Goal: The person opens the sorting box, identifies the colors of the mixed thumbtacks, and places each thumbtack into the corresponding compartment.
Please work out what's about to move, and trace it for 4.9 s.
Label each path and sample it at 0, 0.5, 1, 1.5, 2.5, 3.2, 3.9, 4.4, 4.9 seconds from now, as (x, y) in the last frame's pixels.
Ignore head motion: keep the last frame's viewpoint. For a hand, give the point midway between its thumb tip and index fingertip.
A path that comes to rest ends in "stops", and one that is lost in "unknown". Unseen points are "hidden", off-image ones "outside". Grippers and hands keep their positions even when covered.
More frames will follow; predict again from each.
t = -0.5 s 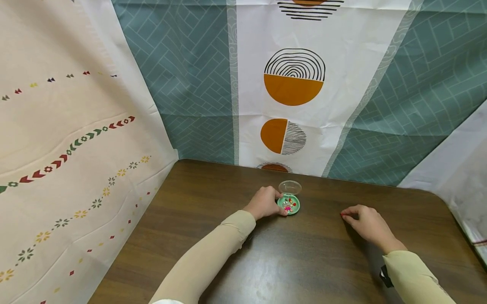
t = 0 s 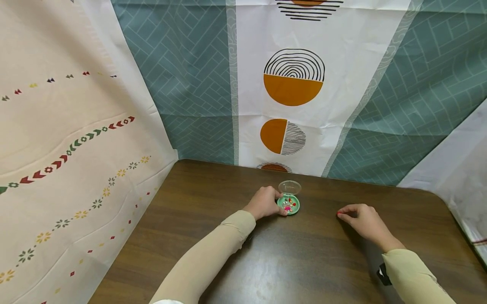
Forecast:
red thumbtack: (338, 215) (335, 204) (325, 195) (313, 193) (295, 197) (293, 198) (292, 200) hidden hidden
right hand: (337, 215) (333, 205) (323, 197) (313, 194) (294, 200) (292, 200) (295, 196) (330, 195) (345, 215)

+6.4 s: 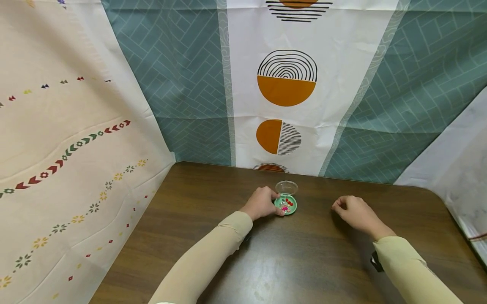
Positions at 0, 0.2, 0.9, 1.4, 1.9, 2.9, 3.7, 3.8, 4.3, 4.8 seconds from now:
pale peach thumbtack: (333, 209) (325, 203) (309, 190) (297, 194) (292, 197) (292, 196) hidden hidden hidden hidden
right hand: (332, 209) (323, 203) (307, 190) (297, 193) (290, 198) (290, 198) (298, 186) (302, 180) (293, 180) (293, 191)

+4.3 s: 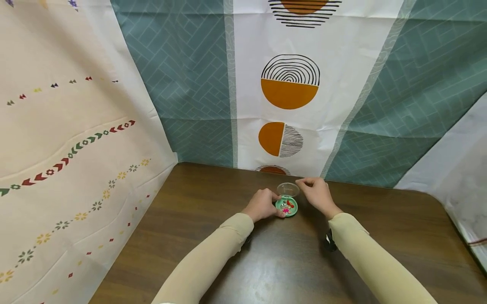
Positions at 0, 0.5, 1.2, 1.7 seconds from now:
right hand: (295, 182) (295, 192) (292, 202) (290, 207)

